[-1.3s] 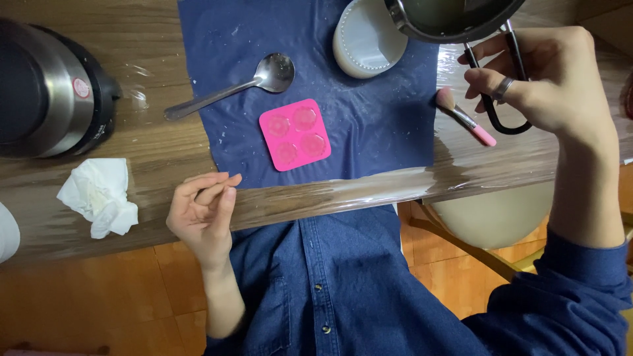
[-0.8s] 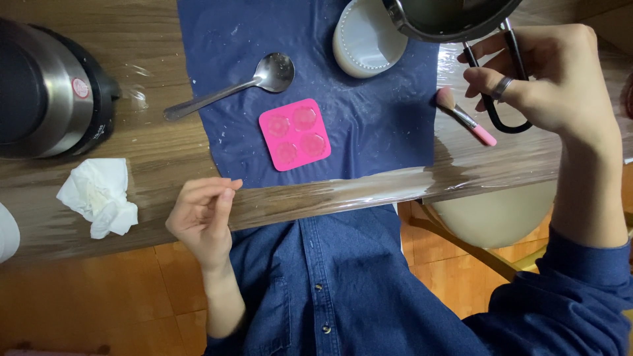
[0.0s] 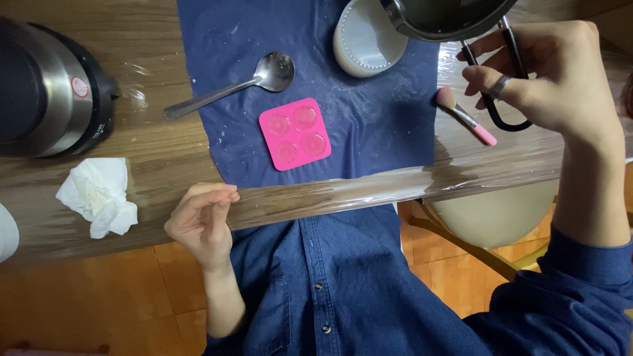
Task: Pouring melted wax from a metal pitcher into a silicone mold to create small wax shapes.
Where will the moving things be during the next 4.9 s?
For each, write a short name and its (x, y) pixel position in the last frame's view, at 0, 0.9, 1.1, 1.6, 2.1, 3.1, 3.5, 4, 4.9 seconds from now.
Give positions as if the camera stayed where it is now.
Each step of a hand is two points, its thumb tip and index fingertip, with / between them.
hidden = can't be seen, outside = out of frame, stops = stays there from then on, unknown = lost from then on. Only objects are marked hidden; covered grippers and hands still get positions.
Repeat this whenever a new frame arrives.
steel pitcher with black handle: (448, 15) (444, 15) (455, 11) outside outside outside stops
left hand: (225, 192)/(228, 197) (188, 198)/(206, 205) (182, 202)/(206, 221) (218, 188)/(226, 192) (208, 189)/(223, 177) outside outside outside outside
right hand: (466, 72)/(476, 74) (466, 68)/(472, 65) (472, 66)/(476, 51) (470, 39)/(457, 28) (73, 160)/(67, 155) (72, 92)/(130, 116) (229, 124)/(228, 124) (217, 125)/(231, 127) outside

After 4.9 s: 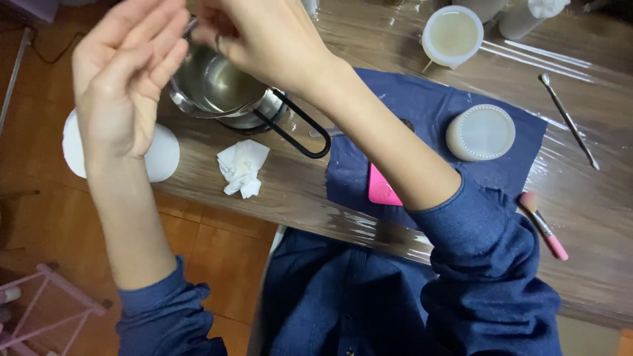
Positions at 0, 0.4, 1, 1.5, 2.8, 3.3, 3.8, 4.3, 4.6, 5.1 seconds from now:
left hand: (154, 42)/outside (152, 50)/(165, 25) (146, 41)/outside (135, 52)/(143, 54) (405, 214)/(398, 155) (396, 206)/(388, 148) stops
right hand: (207, 33)/(213, 26) (192, 36)/(195, 41) (201, 50)/(207, 48) (236, 37)/(234, 36) (443, 173)/(448, 140) (495, 149)/(479, 123) (491, 135)/(481, 129) (397, 216)/(399, 152) stops

